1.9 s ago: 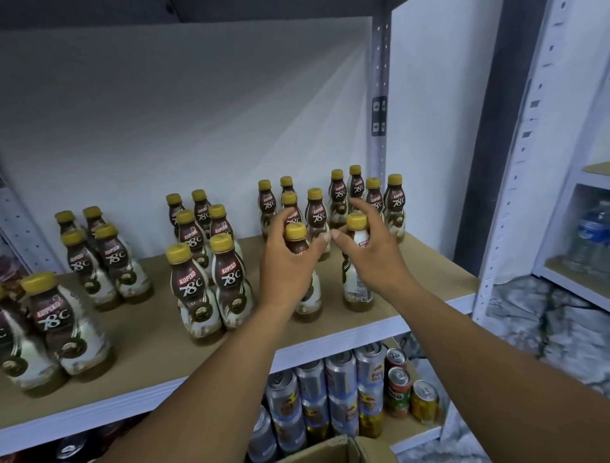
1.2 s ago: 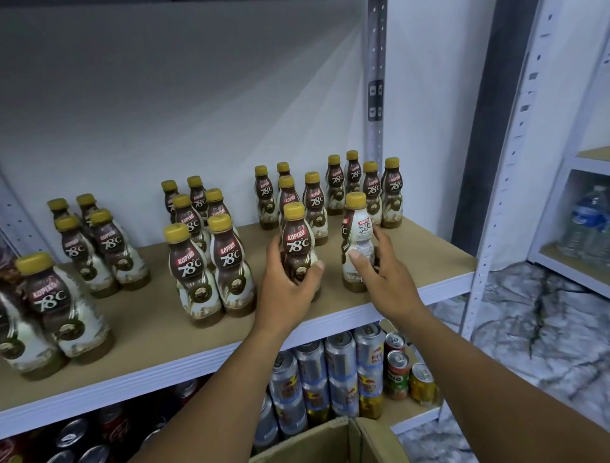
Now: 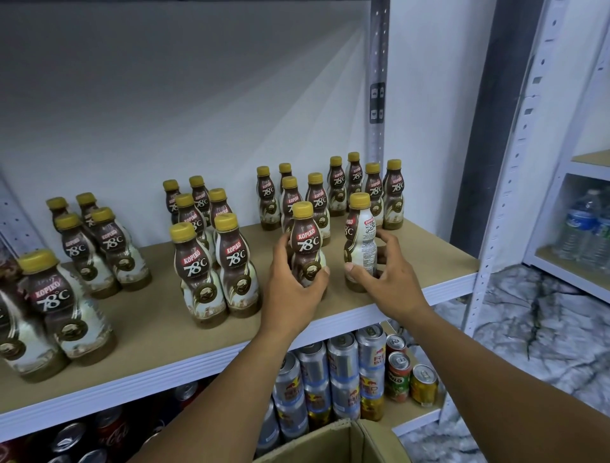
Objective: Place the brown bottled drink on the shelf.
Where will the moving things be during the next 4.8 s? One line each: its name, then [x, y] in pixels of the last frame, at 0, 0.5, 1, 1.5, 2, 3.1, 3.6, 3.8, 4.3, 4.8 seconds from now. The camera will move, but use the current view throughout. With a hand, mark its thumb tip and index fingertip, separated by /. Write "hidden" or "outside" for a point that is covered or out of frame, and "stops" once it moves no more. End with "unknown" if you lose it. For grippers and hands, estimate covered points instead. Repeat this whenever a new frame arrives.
brown Kopiko bottle with yellow cap: [360, 242] [358, 241] [354, 240] [349, 241] [345, 242] stops
right hand: [347, 265]/[370, 230] [344, 263]/[372, 226] [346, 265]/[373, 227] [342, 266]/[369, 225] [340, 269]/[361, 226] [338, 274]/[358, 227] stops

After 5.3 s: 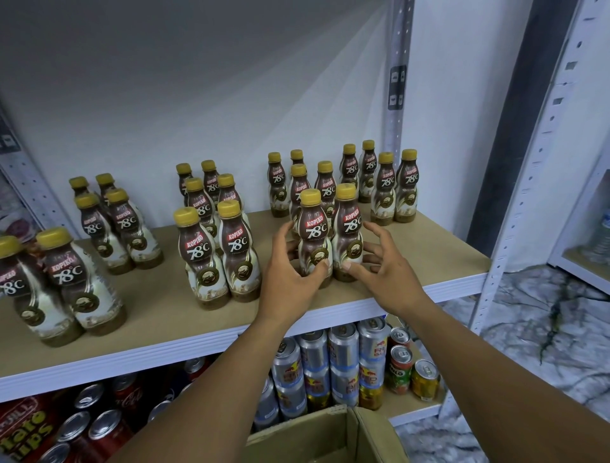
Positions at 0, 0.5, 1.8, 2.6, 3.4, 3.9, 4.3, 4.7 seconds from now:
left hand: [327, 262]/[299, 221] [326, 262]/[299, 221] [330, 112]/[325, 106] [390, 165]/[387, 156] [382, 167]/[381, 159] [373, 172]/[373, 161] stops
right hand: [341, 262]/[361, 219] [341, 262]/[361, 218] [399, 114]/[389, 105] [408, 159]/[404, 146] [401, 166]/[398, 151] [393, 170]/[392, 154] stops

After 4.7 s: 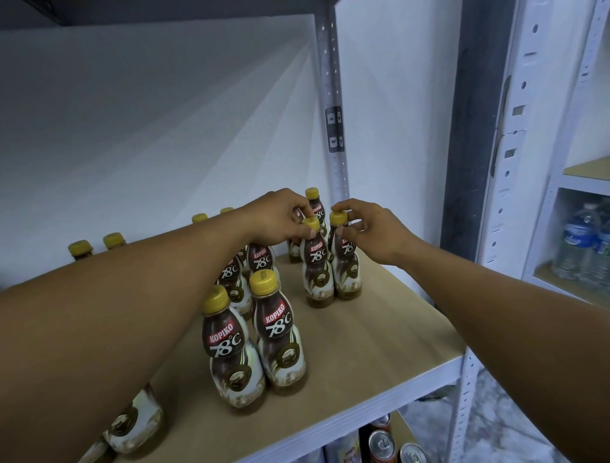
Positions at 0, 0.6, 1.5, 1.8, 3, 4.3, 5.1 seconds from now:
brown Kopiko bottle with yellow cap: [317, 263] [317, 263] [319, 260] [318, 260] [290, 278] stops
brown Kopiko bottle with yellow cap: [345, 256] [344, 255] [347, 253] [347, 254] [228, 269] stops
brown Kopiko bottle with yellow cap: [232, 279] [232, 279] [232, 279] [232, 279] [208, 277] [187, 300] [189, 303]
brown Kopiko bottle with yellow cap: [260, 260] [260, 260] [260, 260] [260, 260] [259, 265] [239, 272] [239, 271]
left hand: [316, 235]/[314, 222] [315, 233]/[313, 218] [318, 233]/[314, 216] [318, 234]/[314, 217] [225, 249]/[228, 231] [202, 265]/[205, 249] [201, 267]/[207, 249]
right hand: [338, 228]/[331, 210] [338, 228]/[331, 209] [342, 225]/[334, 206] [340, 226]/[334, 205] [246, 243]/[243, 215] [232, 261]/[228, 239] [234, 264]/[230, 239]

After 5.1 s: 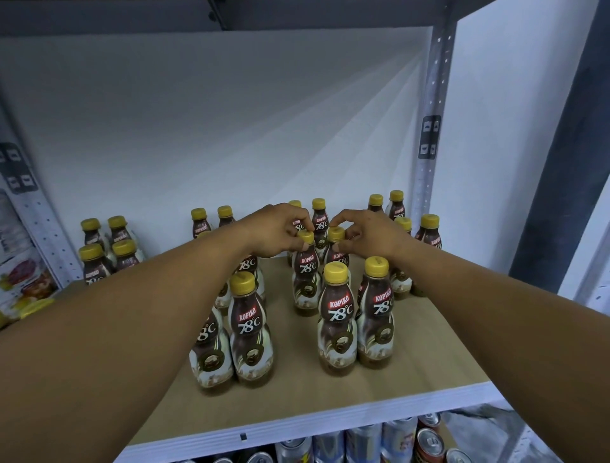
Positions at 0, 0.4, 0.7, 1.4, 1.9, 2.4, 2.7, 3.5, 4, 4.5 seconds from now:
brown Kopiko bottle with yellow cap: [211, 346] [211, 346] [211, 346] [211, 346] [211, 346] [211, 346] [205, 337] [176, 348] [160, 350] [159, 350]
brown Kopiko bottle with yellow cap: [251, 329] [251, 329] [251, 329] [251, 329] [251, 329] [251, 329] [249, 331] [220, 342] [203, 346] [201, 345]
left hand: [308, 247]/[312, 231] [309, 247]/[313, 233] [309, 247]/[313, 232] [302, 239]/[303, 220] [243, 240]/[246, 229] [199, 312]/[207, 278] [204, 323]/[208, 278] [172, 330]/[180, 278] [156, 330]/[163, 279] [155, 329]/[161, 279]
right hand: [333, 248]/[330, 226] [333, 249]/[329, 226] [333, 250]/[330, 227] [331, 231]/[331, 216] [308, 227]/[310, 216] [227, 301]/[233, 263] [230, 318]/[230, 273] [202, 322]/[202, 280] [182, 325]/[178, 282] [183, 324]/[178, 280]

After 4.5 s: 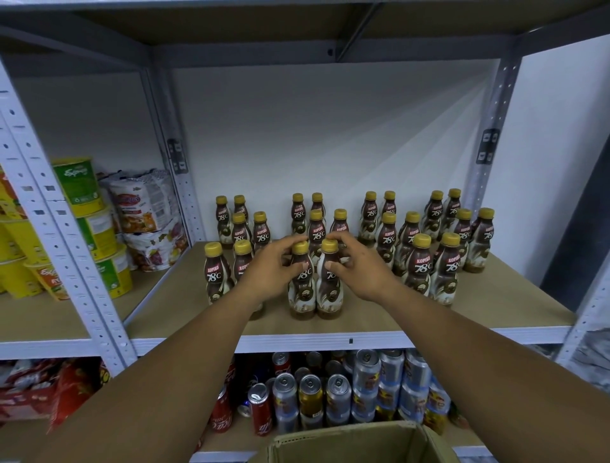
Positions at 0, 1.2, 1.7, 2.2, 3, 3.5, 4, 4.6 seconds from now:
left hand: [306, 264]/[307, 235] [304, 264]/[308, 236] [306, 265]/[308, 234] [314, 245]/[309, 218] [429, 264]/[422, 229] [422, 265]/[421, 231] [416, 267]/[410, 232] [419, 267]/[416, 234]
right hand: [323, 263]/[322, 235] [325, 262]/[325, 236] [324, 263]/[323, 236] [337, 251]/[337, 231] [443, 252]/[440, 224] [440, 259]/[440, 234] [432, 262]/[433, 236] [437, 262]/[435, 234]

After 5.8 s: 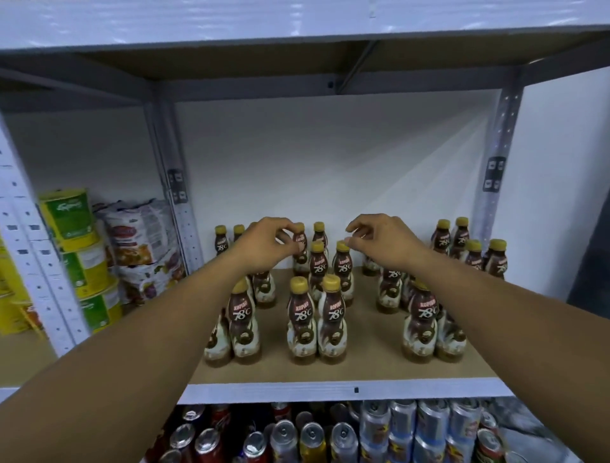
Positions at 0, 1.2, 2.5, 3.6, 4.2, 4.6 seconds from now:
brown Kopiko bottle with yellow cap: [317, 269] [316, 269] [298, 271] [298, 271] [298, 271] [292, 270]
brown Kopiko bottle with yellow cap: [343, 270] [341, 268] [321, 272] stops
left hand: [305, 242]/[302, 233] [319, 257]/[319, 241] [301, 262]/[301, 247] [301, 264]/[301, 248] [300, 261]/[301, 242] [269, 244]/[273, 238]
right hand: [344, 239]/[346, 233] [340, 255]/[339, 240] [320, 262]/[319, 246] [320, 263]/[319, 246] [320, 258]/[320, 244] [309, 241]/[312, 232]

